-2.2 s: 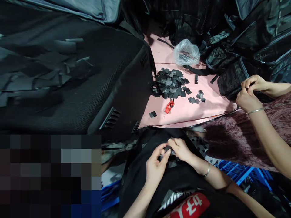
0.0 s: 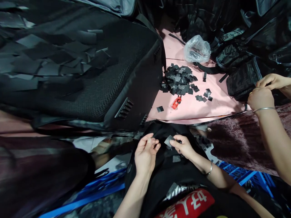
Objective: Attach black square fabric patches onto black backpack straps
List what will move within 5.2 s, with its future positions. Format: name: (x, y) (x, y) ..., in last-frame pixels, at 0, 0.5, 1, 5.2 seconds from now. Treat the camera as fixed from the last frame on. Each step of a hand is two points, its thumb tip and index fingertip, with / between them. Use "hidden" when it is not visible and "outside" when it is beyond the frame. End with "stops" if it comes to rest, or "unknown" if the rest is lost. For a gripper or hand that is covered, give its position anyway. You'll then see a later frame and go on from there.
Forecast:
small stack of black fabric patches: (170, 141) (171, 146) (171, 141) (180, 130)
left hand: (155, 139)/(152, 137) (169, 144)/(166, 149) (168, 143)/(168, 141) (166, 138)/(166, 138)
right hand: (170, 142)/(174, 146) (171, 142)/(176, 148) (170, 138)/(174, 145) (180, 127)/(178, 131)

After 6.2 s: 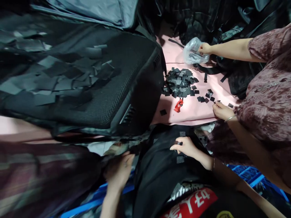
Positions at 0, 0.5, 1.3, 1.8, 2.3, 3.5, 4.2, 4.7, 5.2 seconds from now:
small stack of black fabric patches: (178, 144) (177, 146) (199, 129) (190, 130) (197, 125) (191, 135) (194, 127) (201, 126) (201, 123)
black square fabric patch: hidden (162, 143) (190, 112) stops
black square fabric patch: hidden hidden hidden (181, 123) (191, 125) (191, 105) stops
black square fabric patch: hidden hidden hidden hidden hidden hidden (191, 124) (188, 108) (189, 107)
left hand: (135, 156)/(135, 155) (160, 143)/(159, 144) (185, 113)/(185, 113) (181, 122)/(179, 129) (192, 124)/(192, 126) (187, 128)/(187, 128) (189, 123)/(186, 126) (187, 110)/(185, 111) unknown
right hand: (170, 149)/(175, 150) (176, 146)/(171, 145) (199, 124)/(199, 132) (188, 128)/(190, 134) (193, 123)/(193, 127) (192, 126)/(187, 135) (191, 124)/(192, 131) (201, 118)/(199, 126) (220, 114)/(217, 121)

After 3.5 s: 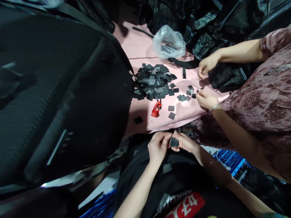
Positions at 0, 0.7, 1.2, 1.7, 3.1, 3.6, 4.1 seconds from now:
small stack of black fabric patches: (175, 142) (177, 132) (184, 129) (184, 128) (182, 131) (184, 131) (179, 132)
black square fabric patch: hidden (172, 131) (168, 111) stops
black square fabric patch: hidden hidden hidden hidden (177, 129) (172, 121) (167, 114)
left hand: (169, 135)/(169, 136) (170, 130)/(169, 133) (168, 114)/(167, 115) unknown
right hand: (174, 133)/(170, 143) (173, 130)/(176, 136) (184, 122)/(183, 130) (202, 116)/(200, 122) (178, 129)/(181, 134) (183, 124)/(180, 127) unknown

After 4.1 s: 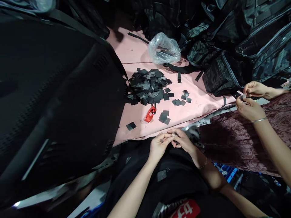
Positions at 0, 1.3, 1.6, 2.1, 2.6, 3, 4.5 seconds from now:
small stack of black fabric patches: (174, 137) (179, 132) (175, 133) (177, 134) (175, 132) (174, 127) (182, 128)
black square fabric patch: hidden (166, 128) (171, 134) (172, 135) (168, 132) (170, 126) (170, 121)
left hand: (173, 138)/(172, 137) (167, 129)/(164, 131) (173, 135)/(170, 139) (171, 136)/(169, 135) (165, 132)/(167, 134) (156, 128)/(156, 132) (165, 119)/(165, 122)

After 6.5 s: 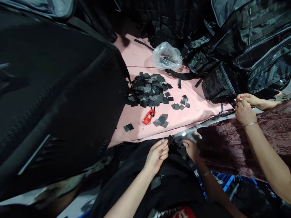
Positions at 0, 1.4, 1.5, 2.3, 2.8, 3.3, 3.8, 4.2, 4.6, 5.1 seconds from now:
small stack of black fabric patches: hidden (175, 145) (175, 149) (175, 145) (180, 144) (175, 137) (172, 142) (178, 140) (179, 145) (176, 147)
left hand: (168, 142)/(164, 146) (172, 146)/(171, 146) (172, 146)/(170, 147) (170, 143)/(165, 148) (163, 120)/(161, 122) (160, 121)/(156, 121) (172, 141)/(171, 140) (157, 139)/(156, 149) (171, 150)/(173, 149) (176, 150)/(174, 146)

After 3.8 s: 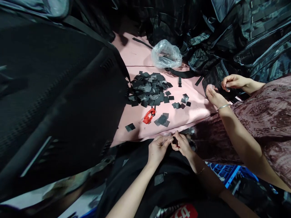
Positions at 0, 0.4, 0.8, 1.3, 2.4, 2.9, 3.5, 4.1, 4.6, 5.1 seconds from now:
small stack of black fabric patches: (174, 140) (180, 139) (181, 143) (177, 146) (170, 160) (168, 163) (166, 169) (164, 171) (166, 193) (158, 175)
left hand: (173, 140)/(172, 139) (159, 138)/(158, 148) (173, 148)/(175, 148) (178, 149)/(176, 145) (168, 162)/(171, 158) (169, 164)/(161, 173) (168, 168)/(160, 177) (161, 172)/(159, 182) (160, 187)/(159, 199) (154, 174)/(153, 184)
right hand: (176, 132)/(172, 140) (178, 140)/(175, 136) (179, 142)/(177, 143) (178, 145)/(180, 151) (170, 162)/(174, 164) (165, 178)/(166, 165) (167, 175)/(175, 176) (166, 172)/(166, 173) (164, 191)/(172, 189) (160, 167)/(167, 178)

